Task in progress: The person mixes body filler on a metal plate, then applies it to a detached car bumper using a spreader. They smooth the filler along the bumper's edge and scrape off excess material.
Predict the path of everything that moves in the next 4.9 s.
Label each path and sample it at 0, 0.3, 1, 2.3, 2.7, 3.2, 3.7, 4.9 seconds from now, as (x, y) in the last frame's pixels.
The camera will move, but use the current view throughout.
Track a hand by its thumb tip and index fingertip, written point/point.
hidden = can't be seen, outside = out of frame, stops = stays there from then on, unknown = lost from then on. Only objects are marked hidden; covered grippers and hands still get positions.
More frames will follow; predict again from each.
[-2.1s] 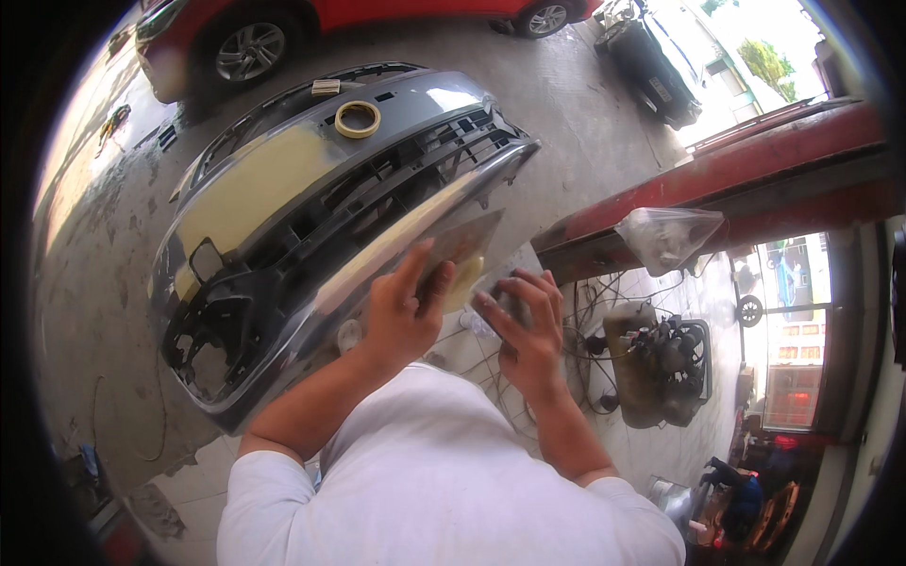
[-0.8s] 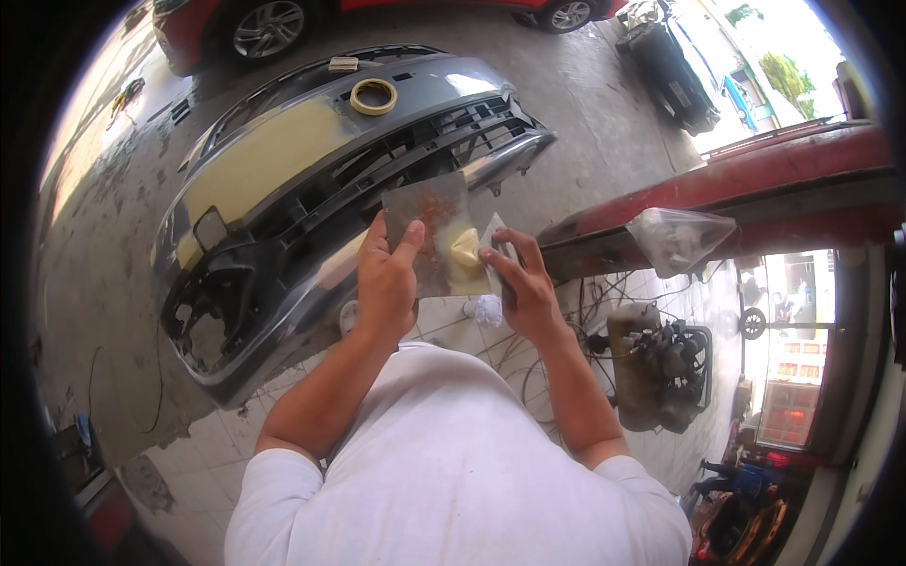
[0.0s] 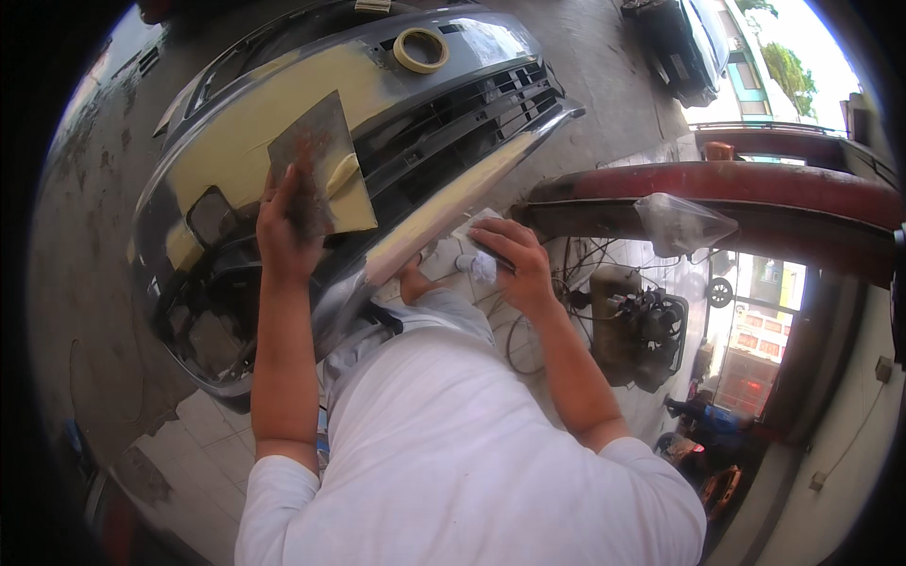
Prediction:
rusty metal mixing plate: (323, 167) (338, 173) (343, 182) (368, 139) (360, 125) (368, 142) (333, 168) (398, 140)
flat filler spreader: (478, 233) (439, 233) (499, 196) (541, 142) (513, 170) (483, 198) (461, 234) (501, 206)
left hand: (288, 168)/(295, 142) (308, 170)/(309, 147) (319, 174)/(318, 153) (350, 133)/(335, 114) (336, 123)/(323, 105) (338, 136)/(339, 118) (300, 161)/(307, 141) (375, 139)/(375, 127)
right hand: (492, 257)/(475, 235) (450, 265)/(422, 249) (499, 221)/(478, 200) (545, 173)/(527, 148) (521, 197)/(504, 177) (486, 226)/(468, 206) (465, 258)/(438, 239) (504, 233)/(484, 215)

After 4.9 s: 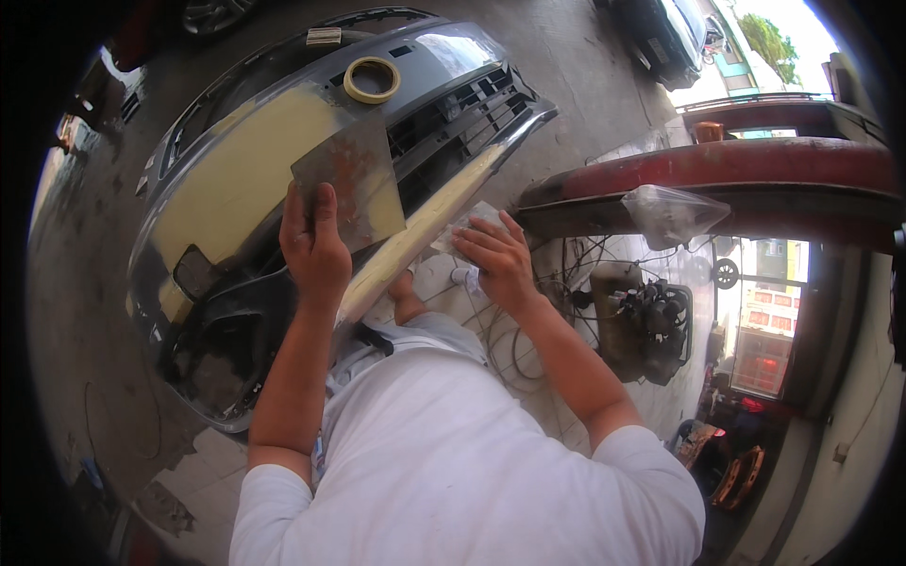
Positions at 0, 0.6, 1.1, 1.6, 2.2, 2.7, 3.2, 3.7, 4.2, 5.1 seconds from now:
rusty metal mixing plate: (350, 184) (339, 184) (324, 184) (297, 178) (284, 218) (286, 240) (360, 242) (474, 248) (477, 229) (292, 228)
flat filler spreader: (470, 229) (498, 171) (491, 187) (438, 233) (402, 293) (462, 224) (469, 193) (517, 287) (489, 267) (495, 173)
left hand: (325, 188)/(327, 174) (304, 177)/(309, 173) (293, 180)/(291, 172) (262, 175)/(260, 163) (248, 215)/(253, 197) (249, 237)/(252, 217) (320, 240)/(317, 218) (452, 244)/(446, 227) (471, 231)/(450, 214) (263, 226)/(253, 216)
right hand: (477, 255)/(454, 240) (505, 195)/(483, 176) (504, 211)/(481, 189) (434, 268)/(422, 245) (397, 321)/(385, 306) (452, 256)/(446, 224) (463, 219)/(464, 186) (508, 303)/(518, 281) (498, 284)/(482, 270) (490, 198)/(483, 179)

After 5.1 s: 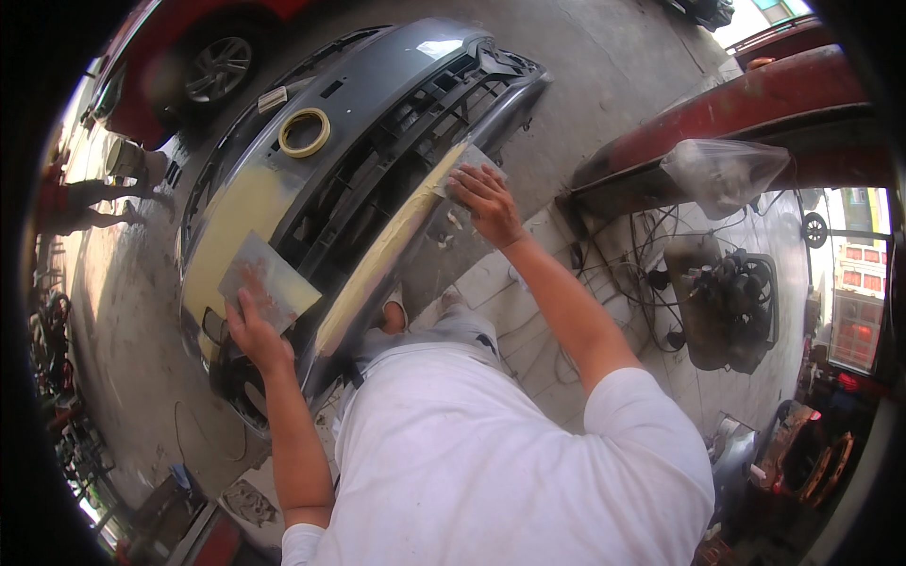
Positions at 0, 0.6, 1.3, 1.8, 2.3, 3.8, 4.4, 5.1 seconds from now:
rusty metal mixing plate: (269, 284) (262, 297) (255, 312) (270, 309) (365, 280) (317, 300) (246, 278) (267, 265)
flat filler spreader: (469, 174) (467, 207) (441, 235) (427, 238) (444, 314) (437, 236) (406, 118) (307, 213)
left hand: (240, 292)/(239, 281) (232, 304)/(231, 295) (230, 319)/(226, 319) (239, 318)/(242, 308) (337, 282)/(342, 266) (287, 309)/(285, 290) (240, 290)/(234, 282) (252, 285)/(227, 284)
right hand: (472, 201)/(453, 185) (471, 228)/(451, 212) (442, 254)/(424, 239) (426, 260)/(410, 243) (464, 308)/(453, 285) (445, 251)/(425, 226) (426, 116)/(423, 110) (332, 142)/(320, 126)

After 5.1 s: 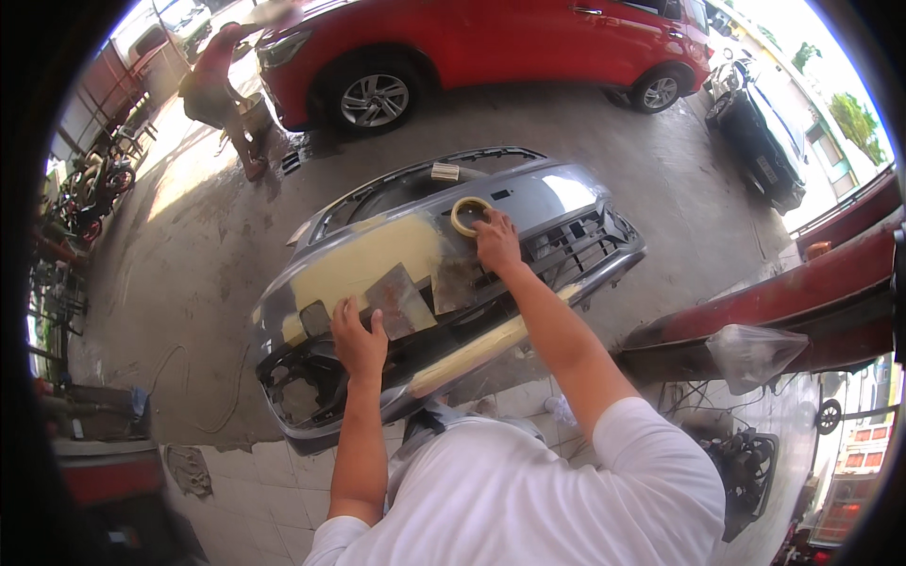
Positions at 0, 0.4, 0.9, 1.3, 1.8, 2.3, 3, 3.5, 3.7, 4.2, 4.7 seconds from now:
roll of masking tape: (471, 216) (518, 309) (597, 386) (565, 418) (523, 437) (409, 454) (346, 430) (396, 410) (435, 341) (242, 428) (303, 382)
long masking tape strip: hidden hidden hidden hidden hidden hidden hidden (313, 428) (302, 418) (233, 471) (287, 426)
left hand: (372, 312)/(350, 298) (502, 337)/(497, 302) (564, 392)/(567, 374) (526, 424)/(530, 414) (490, 434)/(492, 428) (390, 444)/(386, 438) (329, 404)/(330, 403) (259, 431)/(257, 428) (196, 463)/(199, 453) (258, 493)/(219, 483) (241, 402)/(242, 403)
right hand: (479, 237)/(475, 219) (525, 321)/(515, 280) (564, 409)/(574, 381) (538, 439)/(544, 423) (504, 451)/(510, 433) (423, 451)/(432, 440) (356, 459)/(352, 417) (394, 441)/(362, 399) (417, 378)/(400, 349) (283, 494)/(262, 469) (326, 450)/(307, 440)

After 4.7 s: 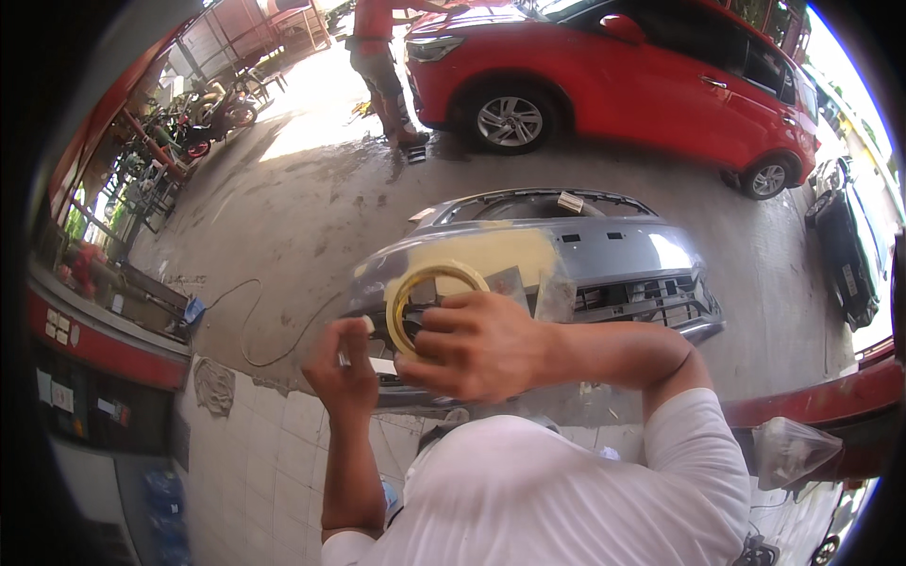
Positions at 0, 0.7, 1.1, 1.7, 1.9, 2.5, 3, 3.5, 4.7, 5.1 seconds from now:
roll of masking tape: (437, 308) (512, 249) stops
long masking tape strip: (377, 357) (383, 313) (439, 331) (487, 425) (493, 426) (420, 324) (412, 327) (412, 327) hidden hidden
short masking tape piece: hidden hidden hidden hidden hidden (542, 461) (558, 450) (609, 393) (659, 341) (656, 346)
left hand: (347, 316)/(346, 318) (387, 327)/(392, 275) (421, 350)/(429, 333) (477, 422)/(470, 412) (491, 420)/(485, 414) (421, 320)/(429, 301) (391, 315)/(367, 293) (597, 394)/(609, 389) (650, 329)/(648, 339) (647, 334)/(646, 340)
right hand: (426, 377)/(413, 362) (405, 294)/(388, 242) (523, 296)/(521, 266) (494, 449)/(502, 444) (504, 451)/(507, 447) (548, 475)/(552, 469) (566, 479)/(567, 461) (607, 423)/(610, 399) (670, 347)/(671, 349) (663, 354)/(664, 355)

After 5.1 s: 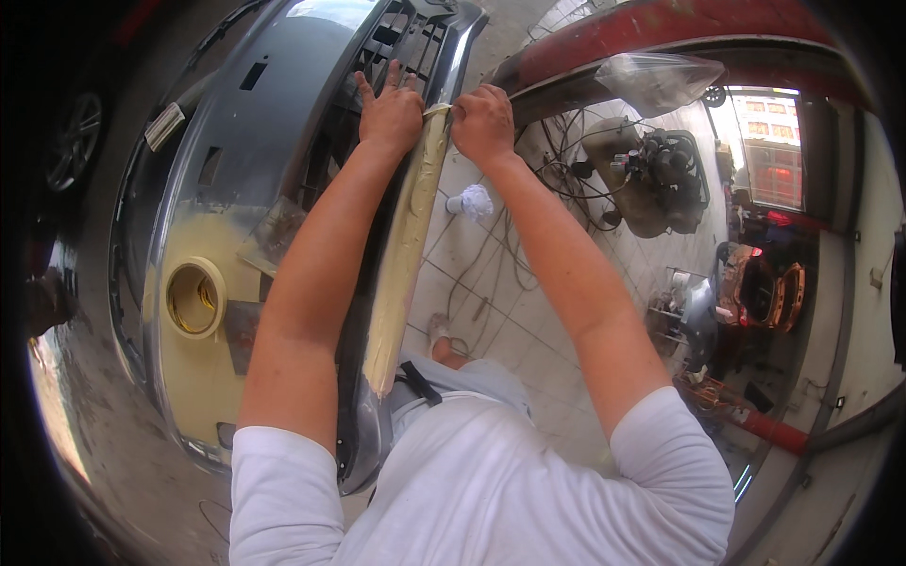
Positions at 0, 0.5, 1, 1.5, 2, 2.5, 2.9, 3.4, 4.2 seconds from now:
short masking tape piece: (437, 108) (435, 114) (432, 121) (432, 129) (430, 133) (428, 139) (425, 150) (421, 160) (415, 178)
left hand: (413, 108)/(415, 111) (403, 117)/(416, 120) (403, 123)/(414, 113) (401, 132)/(412, 128) (398, 132)/(411, 124) (398, 141)/(407, 142) (394, 151)/(403, 151) (393, 162)/(400, 160) (388, 181)/(394, 180)
right hand: (457, 108)/(457, 108) (452, 117)/(454, 115) (450, 126)/(452, 123) (450, 138)/(451, 135) (448, 144)/(449, 140) (448, 151)/(448, 151) (445, 161)/(444, 160) (440, 172)/(442, 171) (435, 194)/(437, 194)

